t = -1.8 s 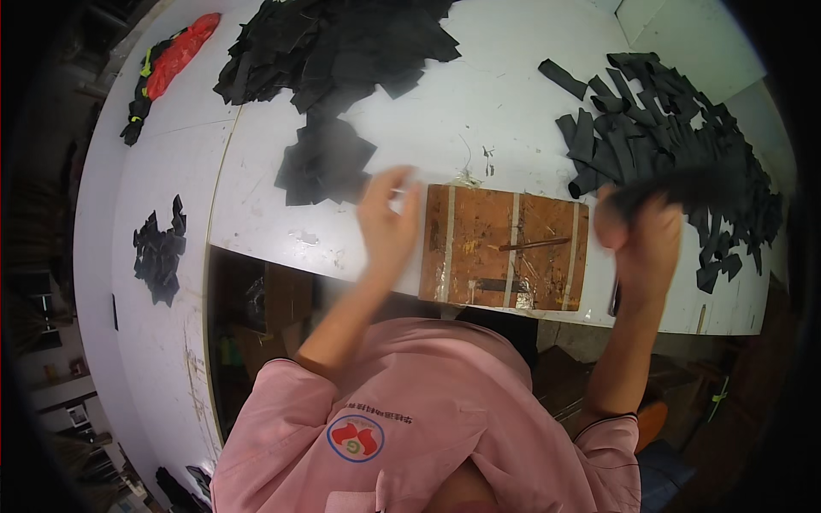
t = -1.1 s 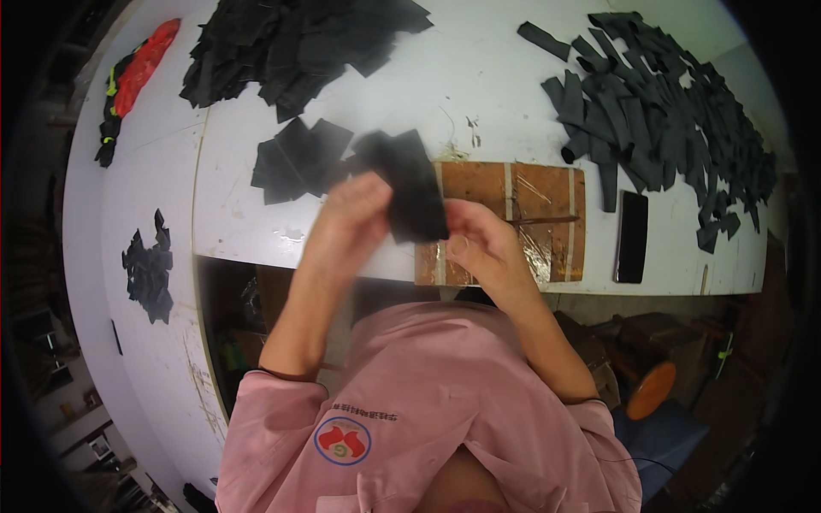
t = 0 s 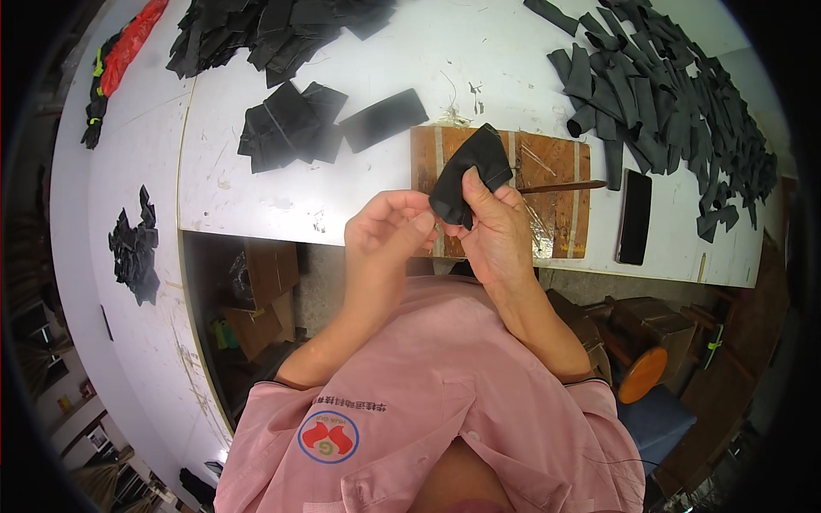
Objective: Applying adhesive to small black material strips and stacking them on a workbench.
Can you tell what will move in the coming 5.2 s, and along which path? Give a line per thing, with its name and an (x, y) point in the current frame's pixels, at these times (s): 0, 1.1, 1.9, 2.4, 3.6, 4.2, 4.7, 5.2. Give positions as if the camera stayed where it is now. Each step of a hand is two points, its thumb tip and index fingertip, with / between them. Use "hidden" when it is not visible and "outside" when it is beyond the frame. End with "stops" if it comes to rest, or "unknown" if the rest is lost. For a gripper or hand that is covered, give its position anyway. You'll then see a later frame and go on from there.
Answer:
black fabric sleeve: (470, 172) (421, 183) (500, 247) (583, 256) (555, 193) (558, 189) (524, 175) (741, 105)
black fabric sleeve: (384, 119) (384, 119) (384, 119) (384, 119) (384, 119) (384, 119) (384, 119) (402, 111)
left hand: (423, 215)/(426, 202) (422, 234)/(429, 200) (491, 253)/(501, 209) (564, 221)/(591, 168) (558, 203)/(558, 174) (577, 216)/(573, 199) (499, 144)/(517, 146) (391, 101)/(380, 79)
right hand: (473, 173)/(458, 178) (446, 217)/(444, 215) (512, 234)/(515, 237) (591, 207)/(596, 215) (563, 184)/(559, 167) (523, 201)/(522, 200) (511, 198)/(533, 201) (725, 105)/(670, 103)

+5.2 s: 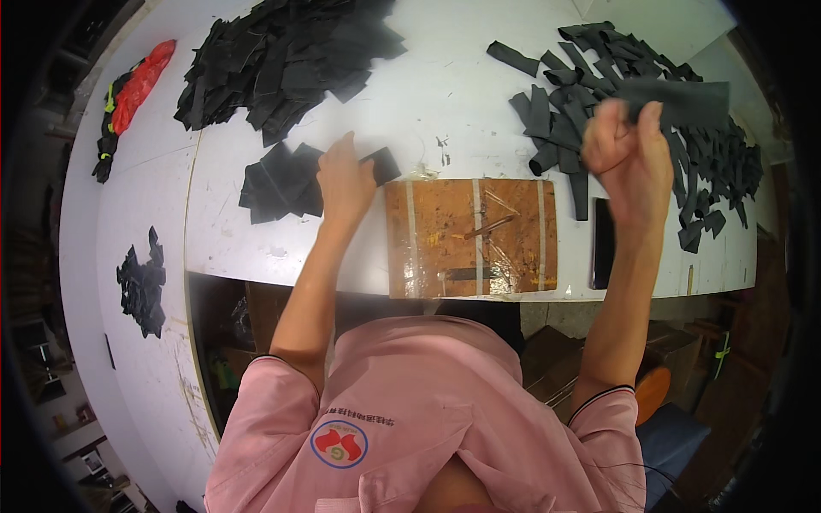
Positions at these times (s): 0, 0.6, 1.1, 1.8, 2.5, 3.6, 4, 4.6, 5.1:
black fabric sleeve: (377, 168) (427, 259) (425, 259) (396, 217) (425, 252) (475, 230) (472, 227) (476, 227) (509, 233)
left hand: (367, 160)/(356, 139) (419, 263)/(412, 250) (416, 263)/(413, 262) (409, 253)/(405, 241) (404, 253)/(407, 233) (445, 214)/(476, 191) (447, 225)/(473, 201) (473, 235)/(470, 211) (521, 251)/(511, 240)
right hand: (660, 107)/(601, 124) (420, 259)/(425, 248) (431, 264)/(440, 258) (437, 256)/(433, 243) (439, 249)/(439, 261) (495, 213)/(491, 232) (489, 217)/(486, 233) (477, 240)/(494, 238) (485, 240)/(485, 230)

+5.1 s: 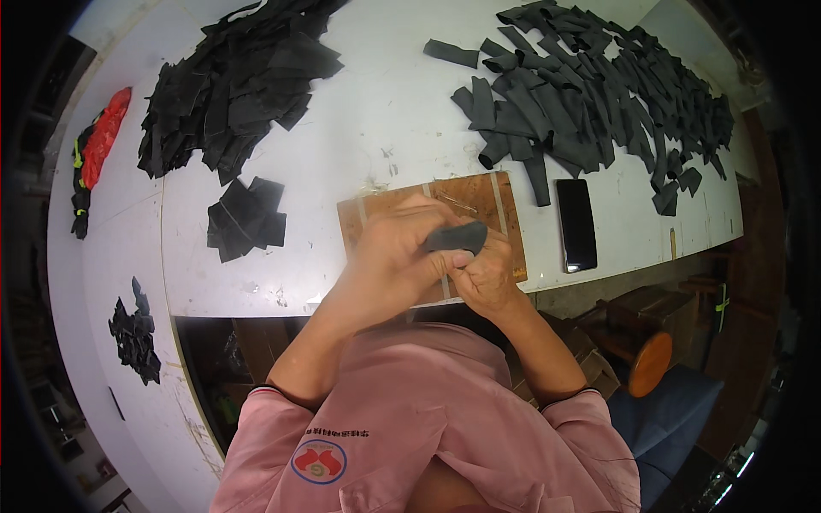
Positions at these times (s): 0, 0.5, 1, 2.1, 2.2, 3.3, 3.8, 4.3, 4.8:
black fabric sleeve: (457, 239) (426, 232) hidden hidden hidden hidden hidden hidden hidden
black fabric sleeve: hidden hidden (237, 196) (364, 291) (366, 294) (349, 274) (362, 265) (398, 327) (439, 281)
left hand: (467, 257)/(456, 246) (386, 228)/(406, 221) (265, 223)/(253, 218) (311, 262)/(321, 244) (319, 268)/(328, 253) (360, 288)/(359, 285) (353, 282)/(347, 263) (390, 340)/(405, 287) (384, 263)/(433, 225)
right hand: (436, 249)/(435, 238) (427, 249)/(442, 246) (532, 167)/(500, 184) (381, 271)/(379, 266) (383, 274)/(380, 268) (373, 293)/(374, 276) (375, 287)/(376, 289) (410, 298)/(416, 304) (459, 250)/(468, 263)

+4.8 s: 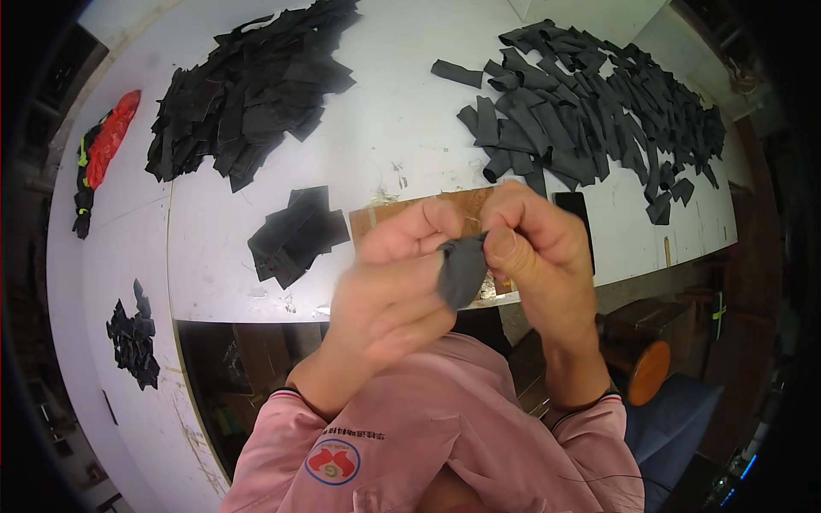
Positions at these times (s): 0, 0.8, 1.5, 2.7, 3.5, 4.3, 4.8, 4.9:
black fabric sleeve: (463, 269) (427, 229) (460, 236) (539, 182) hidden hidden hidden hidden
black fabric sleeve: hidden hidden hidden hidden (365, 280) (385, 284) (377, 237) (394, 248)
left hand: (416, 251)/(458, 219) (407, 240)/(410, 230) (475, 249)/(470, 228) (331, 212)/(332, 203) (344, 284)/(342, 280) (374, 295)/(372, 292) (375, 279)/(371, 265) (376, 294)/(374, 266)
right hand: (481, 241)/(486, 256) (440, 237)/(461, 226) (441, 252)/(441, 236) (519, 199)/(504, 215) (372, 277)/(389, 273) (391, 306)/(404, 280) (400, 274)/(398, 267) (400, 282)/(397, 281)

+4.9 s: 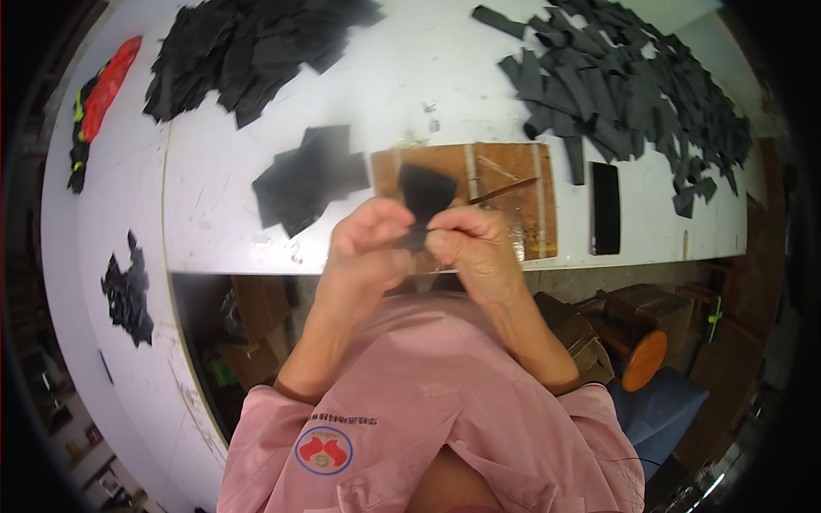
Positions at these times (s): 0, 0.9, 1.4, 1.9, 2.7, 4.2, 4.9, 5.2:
black fabric sleeve: (425, 199) (476, 239) (483, 199) (497, 202) (526, 185) (503, 176) (516, 187) (494, 191)
left hand: (401, 251)/(401, 218) (459, 236)/(462, 204) (448, 180)/(479, 162) (471, 197)/(457, 158) (529, 208)/(517, 186) (493, 173)/(503, 156) (502, 200)/(514, 166) (462, 189)/(466, 170)
right hand: (428, 239)/(424, 237) (492, 230)/(505, 229) (502, 170)/(495, 196) (482, 177)/(478, 195) (489, 206)/(495, 202) (484, 207)/(508, 205) (483, 206)/(494, 200) (478, 212)/(494, 207)

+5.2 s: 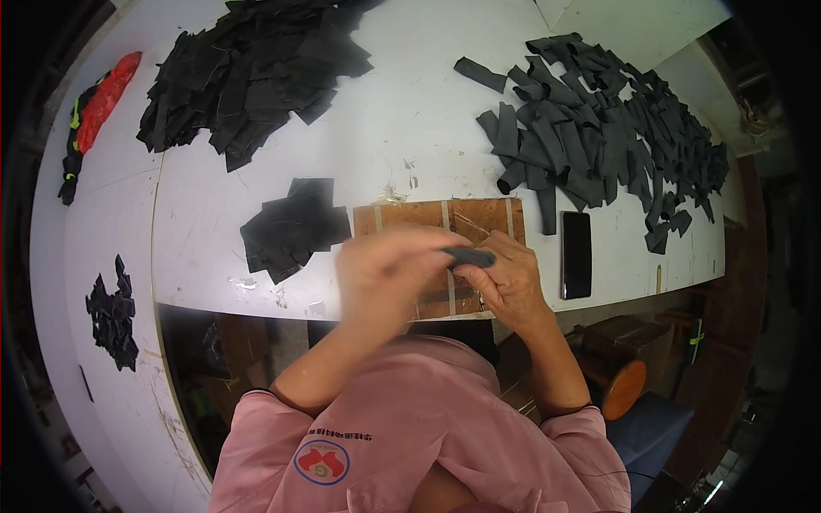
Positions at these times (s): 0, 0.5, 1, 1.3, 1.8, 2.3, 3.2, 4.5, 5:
black fabric sleeve: (470, 258) (476, 251) (490, 263) (483, 247) (508, 230) (531, 215) stops
black fabric sleeve: hidden hidden hidden hidden hidden (291, 195) (366, 285) (436, 320) (457, 254)
left hand: (441, 256)/(445, 238) (474, 255)/(479, 233) (482, 270)/(488, 245) (410, 230)/(421, 219) (274, 205)/(267, 201) (282, 223)/(279, 230) (348, 293)/(345, 288) (428, 310)/(430, 293) (431, 240)/(458, 227)
right hand: (455, 271)/(471, 266) (462, 264)/(470, 255) (455, 271)/(463, 262) (468, 276)/(479, 273) (515, 237)/(488, 243) (389, 292)/(392, 278) (389, 284)/(395, 268) (453, 306)/(455, 309) (471, 244)/(469, 261)

